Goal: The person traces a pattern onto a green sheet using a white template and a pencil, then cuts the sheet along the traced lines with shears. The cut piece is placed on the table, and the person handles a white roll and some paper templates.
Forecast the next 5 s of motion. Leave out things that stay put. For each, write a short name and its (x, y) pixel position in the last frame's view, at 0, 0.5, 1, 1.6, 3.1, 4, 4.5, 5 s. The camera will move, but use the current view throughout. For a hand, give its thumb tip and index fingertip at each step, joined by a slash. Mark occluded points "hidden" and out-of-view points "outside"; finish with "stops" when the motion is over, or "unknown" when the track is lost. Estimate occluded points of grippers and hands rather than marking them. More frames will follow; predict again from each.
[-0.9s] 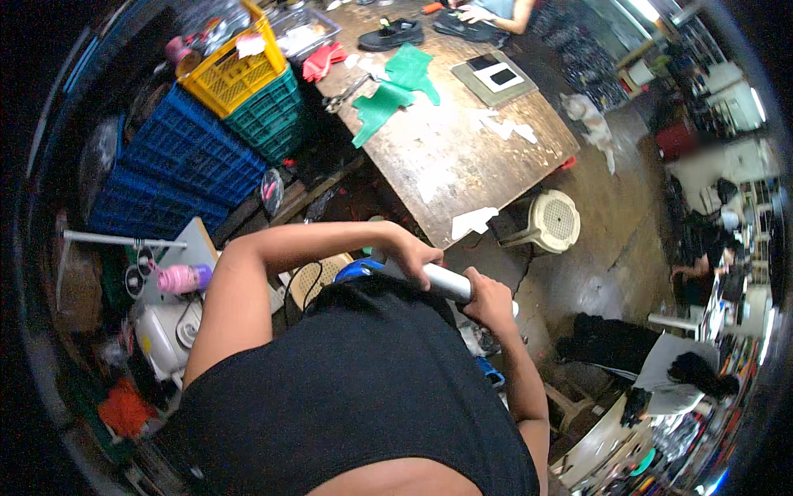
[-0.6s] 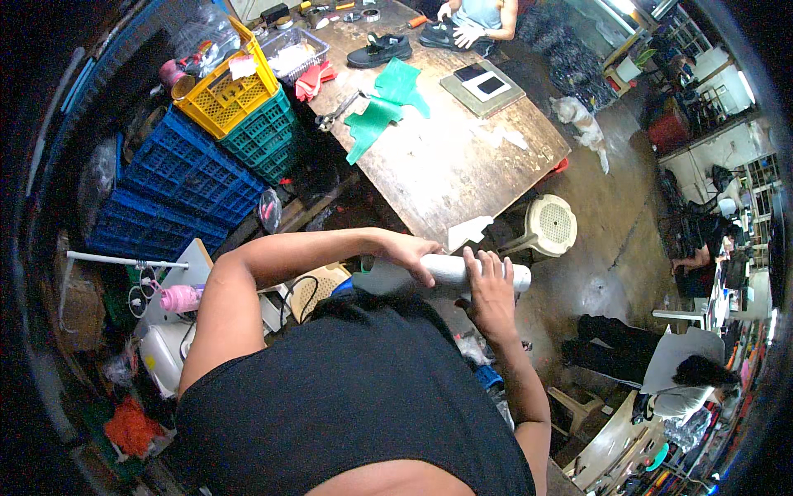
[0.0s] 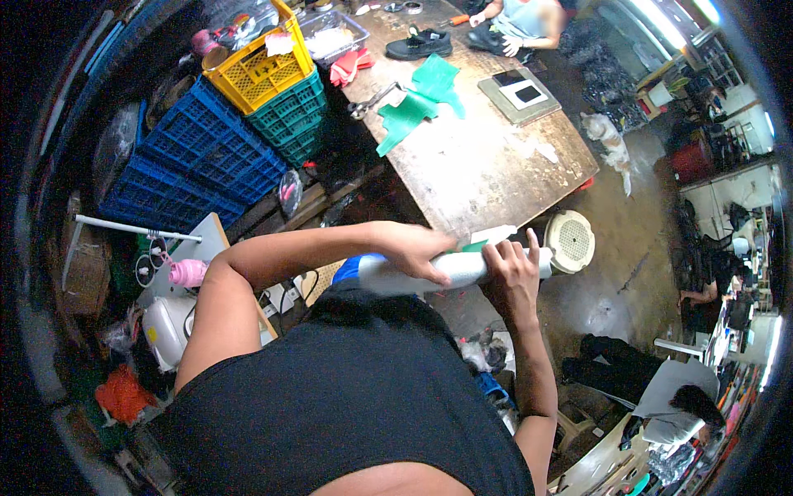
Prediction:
white roll of sheet material: (456, 269) (412, 166) (381, 63) (338, 42) (89, 84) (74, 97) (72, 101) hidden
left hand: (437, 284)/(453, 251) (411, 136)/(413, 131) (354, 97)/(342, 56) (334, 89)/(295, 58) (95, 115)/(83, 116) (65, 101)/(60, 110) (76, 92)/(72, 97) unknown
right hand: (489, 261)/(491, 253) (438, 164)/(468, 157) (381, 77)/(388, 82) (334, 48)/(357, 34) (179, 49)/(169, 31) (192, 49)/(180, 31) (187, 49)/(177, 33) (168, 57)/(168, 49)

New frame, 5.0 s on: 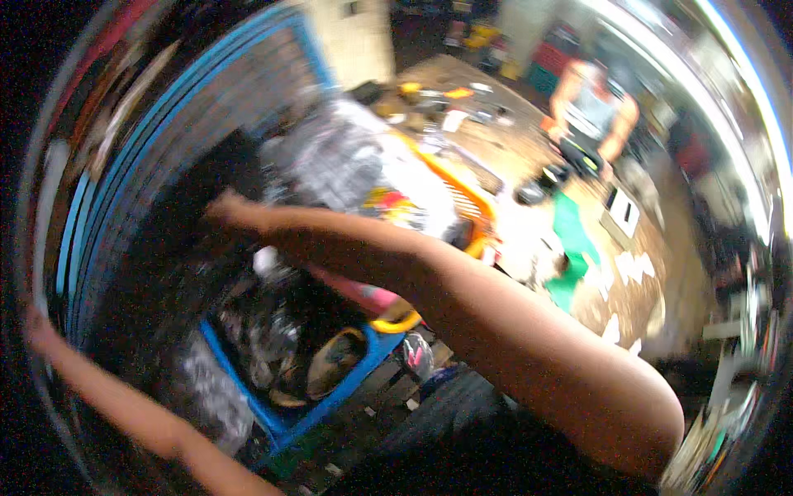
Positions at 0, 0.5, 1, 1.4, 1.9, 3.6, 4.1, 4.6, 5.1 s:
white paper template: (611, 330) (611, 330) (611, 330) (611, 330) (611, 330) (606, 360) (603, 365) (596, 366) (598, 357)
white paper template: (634, 347) (634, 347) (634, 347) (634, 347) (634, 347) (626, 359) (606, 359) (601, 360) (595, 353)
right hand: (219, 251)/(207, 230) outside (594, 379)/(592, 379) (553, 411)/(546, 413) (532, 438)/(527, 438) (619, 364)/(620, 363) (603, 365)/(605, 358) (602, 367)/(606, 362) (613, 379)/(614, 379)

